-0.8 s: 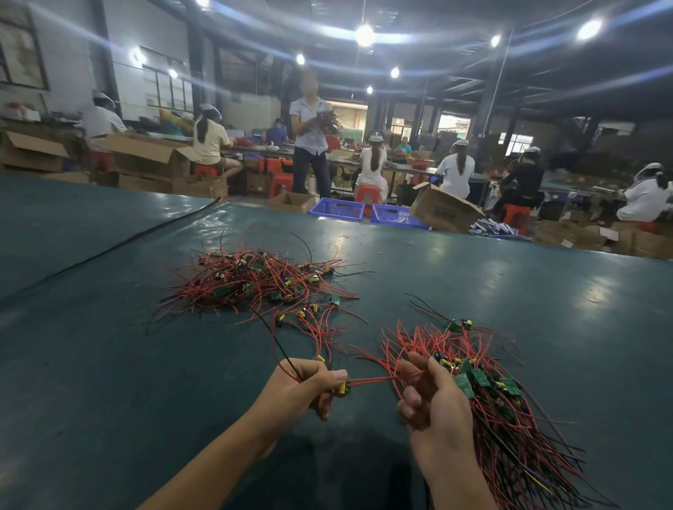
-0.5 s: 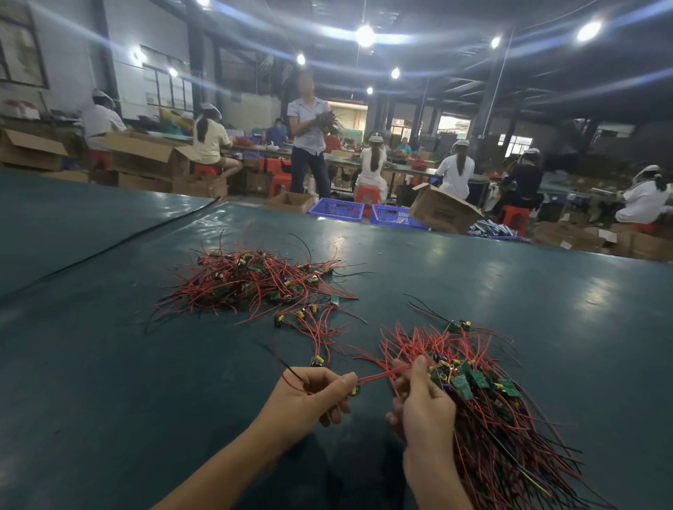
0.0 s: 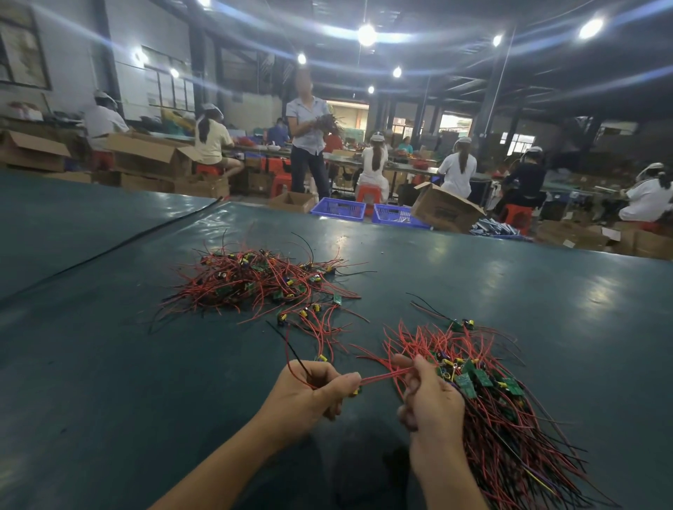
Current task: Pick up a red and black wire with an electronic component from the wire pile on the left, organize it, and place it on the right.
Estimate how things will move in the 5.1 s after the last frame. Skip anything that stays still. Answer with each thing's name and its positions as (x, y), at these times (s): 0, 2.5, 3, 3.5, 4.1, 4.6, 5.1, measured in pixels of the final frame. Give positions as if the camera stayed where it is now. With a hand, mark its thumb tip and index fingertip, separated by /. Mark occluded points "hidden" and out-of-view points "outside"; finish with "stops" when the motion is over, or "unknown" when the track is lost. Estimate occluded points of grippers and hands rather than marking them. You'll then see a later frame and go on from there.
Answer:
red and black wire with small circuit board: (353, 389) (334, 387) (340, 385) (332, 382) (343, 383) hidden hidden
left hand: (364, 375)/(350, 402) (357, 367)/(361, 409) (358, 377)/(348, 421) (359, 377)/(344, 411) (351, 356)/(327, 409) (336, 386)/(332, 352) (326, 362)/(314, 358)
right hand: (413, 355)/(392, 358) (350, 368)/(335, 393) (428, 356)/(407, 357) (371, 358)/(355, 369) (347, 360)/(322, 408) (460, 356)/(432, 348) (353, 365)/(348, 368)

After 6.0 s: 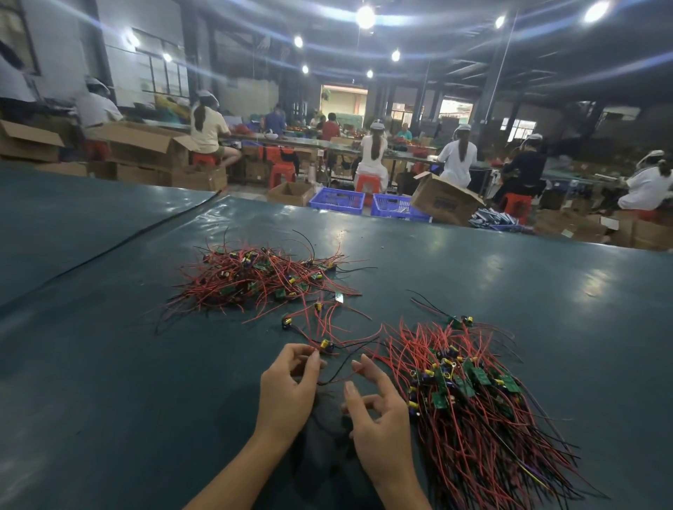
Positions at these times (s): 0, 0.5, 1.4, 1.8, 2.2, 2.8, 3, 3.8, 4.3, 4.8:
red and black wire with small circuit board: (313, 364) (341, 381) (331, 370) (338, 377) (329, 367) (336, 371) (335, 369) (311, 364) (357, 361) (330, 369)
left hand: (316, 355)/(318, 357) (340, 365)/(337, 366) (346, 369)/(344, 379) (354, 375)/(341, 389) (341, 360)/(337, 381) (353, 370)/(349, 383) (351, 368)/(344, 384) (319, 339)/(317, 381) (351, 402)/(358, 382) (345, 358)/(342, 387)
right hand: (343, 385)/(356, 356) (346, 382)/(342, 385) (355, 367)/(349, 385) (352, 369)/(339, 372) (409, 355)/(398, 352) (351, 365)/(338, 369) (379, 361)/(365, 360) (373, 360)/(342, 371) (367, 365)/(354, 362) (373, 359)/(362, 353)

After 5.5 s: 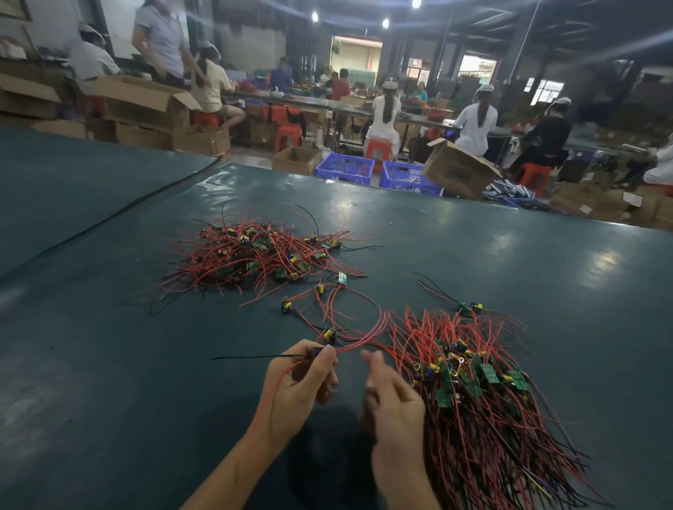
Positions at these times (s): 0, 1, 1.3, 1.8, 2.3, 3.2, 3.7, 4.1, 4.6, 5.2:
red and black wire with small circuit board: (317, 352) (343, 370) (395, 359) (415, 363) (406, 373) stops
red and black wire with small circuit board: hidden hidden hidden hidden hidden (241, 279) (305, 306) (319, 351) (335, 373) (386, 366)
red and black wire with small circuit board: hidden hidden hidden hidden hidden hidden (278, 287) (277, 308) (321, 343) (309, 325)
left hand: (332, 348)/(332, 367) (355, 379)/(360, 354) (362, 391)/(373, 344) (343, 387)/(370, 376) (304, 309)/(312, 298) (244, 278)/(244, 280) (287, 311)/(291, 298) (305, 342)/(311, 338) (328, 359)/(332, 331) (325, 352)/(330, 355)
right hand: (373, 357)/(357, 364) (350, 363)/(334, 378) (395, 359)/(389, 360) (403, 379)/(420, 356) (348, 381)/(358, 348) (361, 371)/(372, 346) (356, 367)/(366, 344) (349, 368)/(358, 347) (335, 378)/(335, 359) (391, 356)/(397, 345)

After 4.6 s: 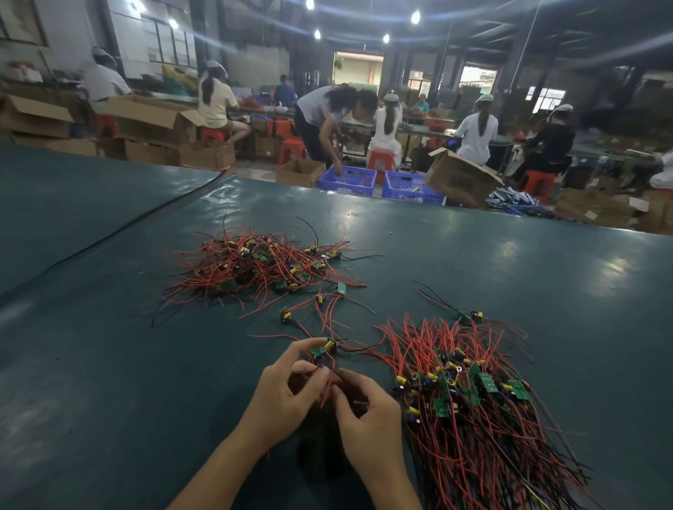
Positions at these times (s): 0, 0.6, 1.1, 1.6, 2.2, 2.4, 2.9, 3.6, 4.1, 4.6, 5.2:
red and black wire with small circuit board: (332, 383) (383, 375) (360, 388) (341, 364) (348, 379) (349, 386) (344, 385) (357, 413) (328, 351) (349, 370) (349, 371)
red and black wire with small circuit board: (318, 352) (306, 336) stops
left hand: (325, 369)/(329, 340) (323, 362)/(328, 364) (348, 369)/(350, 367) (329, 358)/(328, 358) (354, 378)/(353, 390) (352, 379)/(348, 393) (348, 373)/(349, 385) (338, 424)/(369, 417) (321, 349)/(325, 348) (344, 370)/(343, 358) (342, 376)/(344, 363)
right hand: (333, 388)/(332, 369) (388, 365)/(393, 354) (363, 373)/(364, 359) (373, 365)/(364, 366) (357, 366)/(340, 380) (402, 355)/(384, 359) (357, 365)/(346, 391) (429, 355)/(409, 362) (350, 377)/(353, 364) (363, 364)/(351, 371) (422, 355)/(406, 356)

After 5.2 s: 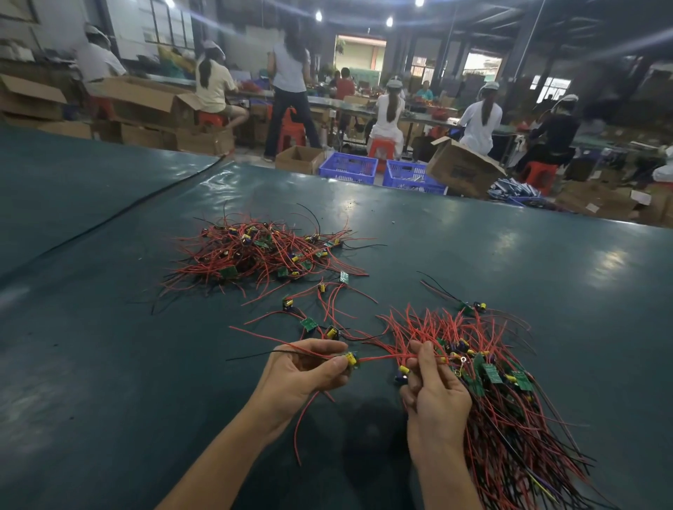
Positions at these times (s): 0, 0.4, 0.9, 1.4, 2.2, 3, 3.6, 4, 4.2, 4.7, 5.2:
red and black wire with small circuit board: (350, 360) (355, 359) (360, 364) (360, 361) (384, 351) (401, 387) hidden hidden hidden hidden hidden
red and black wire with small circuit board: (308, 324) (308, 324) (308, 324) (308, 324) (308, 324) (309, 329) (399, 364) (393, 368) (375, 375) (365, 380) (361, 378)
left hand: (344, 364)/(346, 351) (354, 365)/(352, 351) (355, 369)/(354, 355) (352, 366)/(351, 350) (360, 389)/(376, 347) (306, 343)/(313, 328) (344, 378)/(354, 374) (359, 362)/(355, 379) (347, 357)/(355, 370) (347, 356)/(351, 376) (351, 356)/(350, 383)
right hand: (425, 344)/(409, 345) (368, 354)/(356, 358) (374, 354)/(361, 358) (445, 349)/(433, 345) (382, 355)/(383, 357) (378, 366)/(379, 361) (379, 360)/(380, 355) (371, 361)/(380, 348) (359, 369)/(360, 355) (360, 369)/(367, 370) (365, 367)/(361, 362)

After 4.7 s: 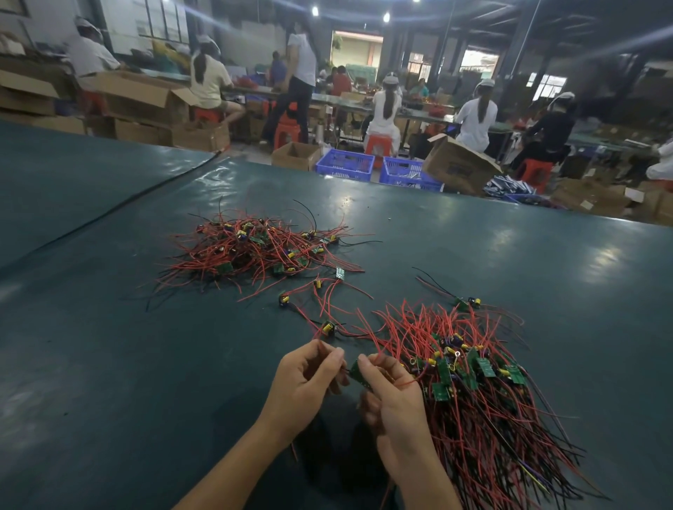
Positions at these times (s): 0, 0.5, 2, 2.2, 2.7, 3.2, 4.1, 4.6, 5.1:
red and black wire with small circuit board: (360, 373) (356, 371) (338, 343) (334, 342) (336, 343) (346, 355) (348, 355) (349, 361) (297, 320)
left hand: (343, 350)/(346, 369) (347, 350)/(345, 377) (344, 353)/(343, 339) (341, 350)/(336, 337) (341, 355)/(338, 339) (349, 363)/(350, 352) (351, 364)/(351, 353) (349, 369)/(353, 357) (292, 316)/(301, 316)
right hand: (355, 362)/(362, 364) (360, 360)/(356, 356) (377, 349)/(372, 351) (377, 353)/(380, 347) (362, 356)/(370, 344) (368, 349)/(357, 356) (402, 340)/(384, 359) (437, 343)/(422, 341) (421, 343)/(391, 343)

